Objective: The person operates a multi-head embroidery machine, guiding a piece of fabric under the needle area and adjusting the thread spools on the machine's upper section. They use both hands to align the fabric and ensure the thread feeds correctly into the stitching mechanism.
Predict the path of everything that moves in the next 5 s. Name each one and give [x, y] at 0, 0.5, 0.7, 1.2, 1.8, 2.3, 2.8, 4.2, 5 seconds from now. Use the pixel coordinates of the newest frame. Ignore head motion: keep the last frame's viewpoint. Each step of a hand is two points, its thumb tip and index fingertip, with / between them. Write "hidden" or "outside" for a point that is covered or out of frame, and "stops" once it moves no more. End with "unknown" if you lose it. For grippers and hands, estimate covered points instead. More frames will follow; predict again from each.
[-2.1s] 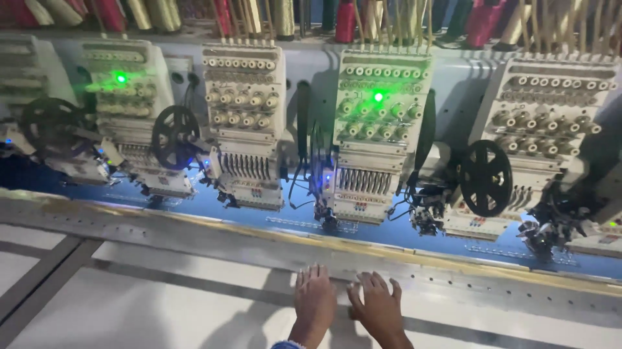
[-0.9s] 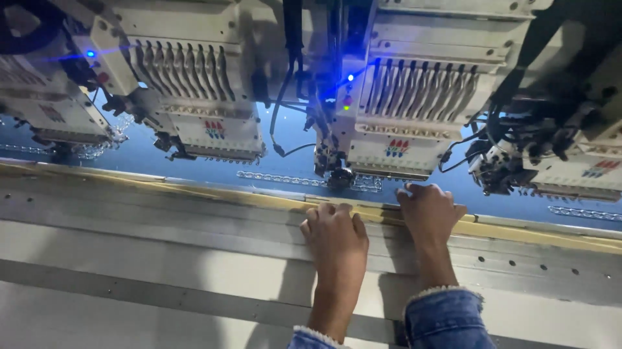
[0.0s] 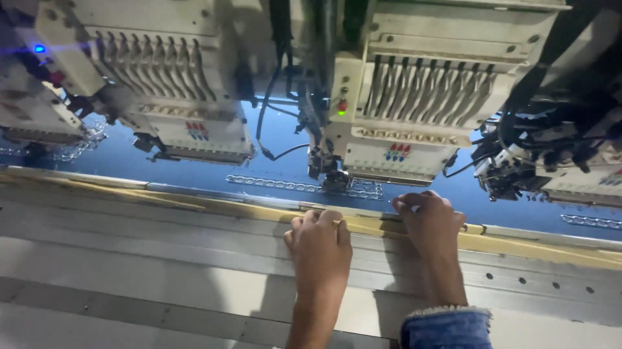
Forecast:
thin embroidery thread: hidden hidden hidden hidden hidden hidden hidden [370, 213] [350, 197]
left hand: [339, 223]/[342, 221] [338, 221]/[338, 213] [340, 220]/[338, 215] [340, 217]/[338, 214] [342, 220]/[339, 218] [340, 220]/[335, 220] [340, 221]/[336, 220] [376, 226]/[380, 215] [329, 206]/[331, 197]
right hand: [396, 201]/[396, 203] [378, 202]/[362, 199] [377, 203]/[362, 202] [416, 200]/[408, 202] [388, 199]/[392, 208] [390, 201]/[396, 209] [389, 200]/[386, 203] [373, 209]/[370, 219] [379, 202]/[369, 199]

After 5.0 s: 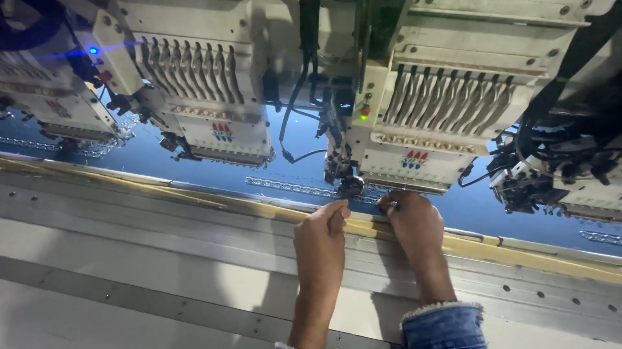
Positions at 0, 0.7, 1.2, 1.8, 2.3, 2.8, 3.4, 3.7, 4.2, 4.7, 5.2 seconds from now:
thin embroidery thread: [363, 202] [366, 201] [373, 204] [376, 206] [371, 204] [371, 203] [370, 204] [372, 205] [373, 205] [371, 203] [368, 202]
left hand: [345, 209]/[346, 201] [344, 208]/[349, 203] [350, 210]/[356, 208] [352, 210]/[358, 203] [349, 210]/[355, 204] [347, 207]/[351, 203] stops
right hand: [392, 209]/[382, 206] [389, 202]/[382, 203] [399, 210]/[393, 208] [398, 212]/[396, 215] [389, 207]/[395, 224] [389, 206]/[397, 220] [400, 213]/[382, 210] [406, 215]/[396, 214] [401, 202]/[411, 224] [397, 206]/[393, 200] [389, 195]/[392, 191]

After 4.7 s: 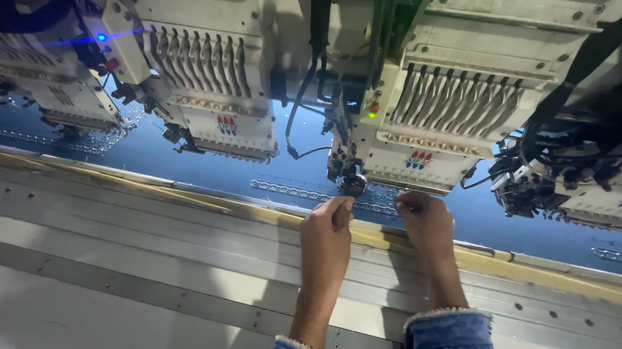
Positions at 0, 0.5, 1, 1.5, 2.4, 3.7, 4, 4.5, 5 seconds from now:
thin embroidery thread: [373, 202] [370, 201] [371, 202] [369, 202] [397, 216] [372, 202] [372, 202] [371, 201] [378, 209]
left hand: [348, 204]/[352, 199] [347, 204]/[353, 199] [347, 206]/[353, 199] [346, 206]/[353, 201] [393, 222]/[405, 223] [349, 204]/[355, 203] [347, 205]/[354, 204] [348, 206]/[358, 205] [372, 206]/[383, 202]
right hand: [399, 205]/[394, 199] [391, 194]/[393, 190] [392, 206]/[394, 206] [390, 205]/[390, 209] [404, 217]/[404, 219] [399, 203]/[404, 225] [395, 203]/[400, 217] [388, 198]/[392, 204] [388, 218]/[379, 222]

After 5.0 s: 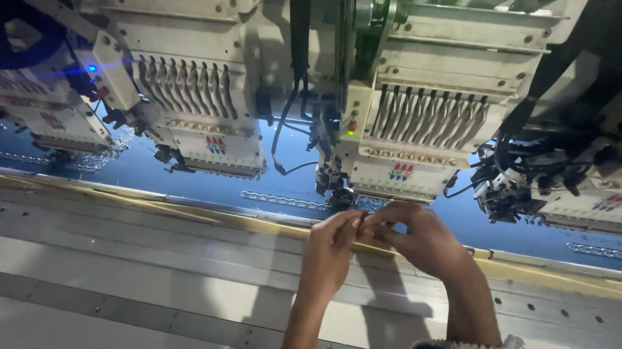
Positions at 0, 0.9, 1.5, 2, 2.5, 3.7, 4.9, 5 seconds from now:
thin embroidery thread: [363, 221] [340, 216] [352, 232] [379, 224] [377, 236] [386, 225] [398, 243] [396, 238]
left hand: [356, 219]/[368, 214] [336, 224]/[346, 224] [361, 243]/[365, 237] [371, 230]/[366, 227] [346, 205]/[343, 208] [380, 224]/[376, 220] [391, 232]/[401, 238] [401, 246]/[401, 252]
right hand: [373, 230]/[365, 234] [455, 210]/[462, 189] [413, 223]/[412, 224] [388, 213]/[387, 216] [422, 243]/[414, 245] [394, 222]/[405, 216] [411, 235]/[401, 241] [405, 222]/[397, 228]

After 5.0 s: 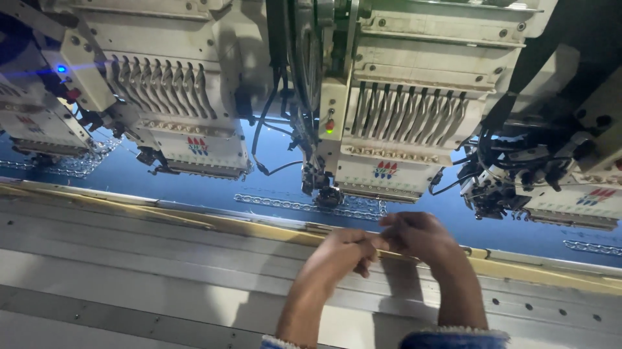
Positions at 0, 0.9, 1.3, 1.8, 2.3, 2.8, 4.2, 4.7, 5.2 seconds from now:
thin embroidery thread: [380, 238] [378, 227] [337, 203] [328, 203] [327, 203] [322, 204] [331, 210] [328, 205] [327, 205]
left hand: [384, 246]/[384, 251] [370, 244]/[379, 249] [336, 224]/[350, 232] [322, 216]/[334, 219] [316, 212]/[330, 208] [314, 211]/[328, 206] [325, 208]/[323, 215] [313, 205]/[321, 208] [322, 205]/[322, 209]
right hand: [390, 221]/[382, 227] [384, 198]/[388, 209] [360, 202]/[350, 190] [337, 189]/[336, 165] [381, 169]/[373, 171] [368, 91]/[368, 94] [347, 213]/[347, 201] [347, 197]/[343, 171] [341, 196]/[338, 168]

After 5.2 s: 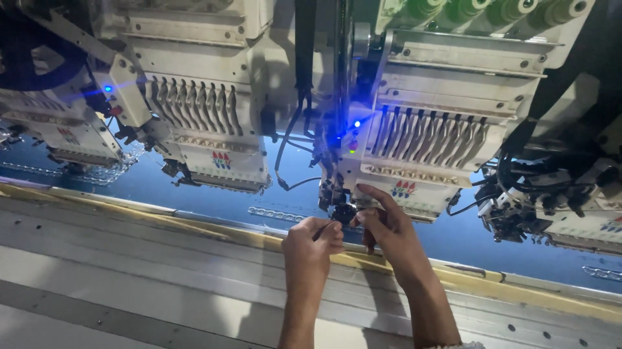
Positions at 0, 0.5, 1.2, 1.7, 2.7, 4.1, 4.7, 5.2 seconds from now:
thin embroidery thread: [346, 222] [360, 225] [395, 271] [387, 210] [360, 191] [356, 203] [357, 212] [355, 213]
left hand: [342, 222]/[341, 226] [361, 225]/[362, 219] [390, 273]/[399, 274] [371, 213]/[358, 232] [369, 192]/[353, 204] [361, 206]/[354, 218] [365, 217]/[350, 229] [362, 217]/[347, 229]
right hand: [361, 214]/[358, 186] [362, 250]/[353, 231] [401, 268]/[407, 285] [437, 212]/[427, 225] outside outside outside outside

